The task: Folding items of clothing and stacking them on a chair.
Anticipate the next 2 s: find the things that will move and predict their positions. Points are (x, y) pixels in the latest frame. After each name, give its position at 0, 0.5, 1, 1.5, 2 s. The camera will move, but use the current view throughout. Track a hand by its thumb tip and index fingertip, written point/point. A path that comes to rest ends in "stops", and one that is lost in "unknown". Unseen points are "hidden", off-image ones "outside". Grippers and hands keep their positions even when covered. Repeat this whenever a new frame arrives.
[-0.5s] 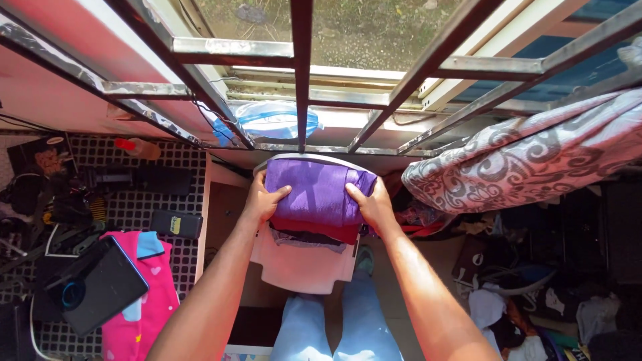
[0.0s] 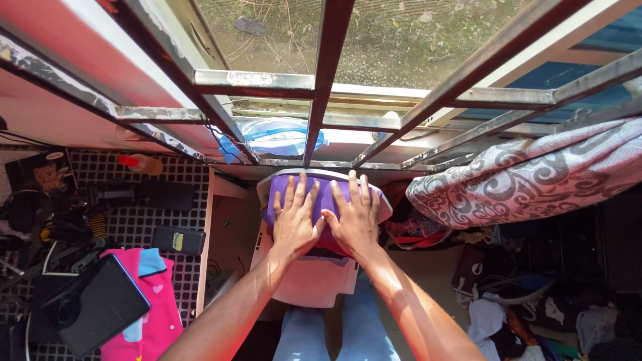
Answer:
folded purple garment: (321, 200) (317, 204) (314, 215) (313, 202) (328, 197)
left hand: (325, 213)/(314, 181) (323, 219)/(310, 181) (320, 234)/(308, 194) (322, 217)/(307, 178) (281, 178)/(276, 165)
right hand: (322, 210)/(335, 181) (318, 217)/(330, 183) (314, 231)/(328, 198) (316, 213)/(329, 181) (377, 201)/(391, 171)

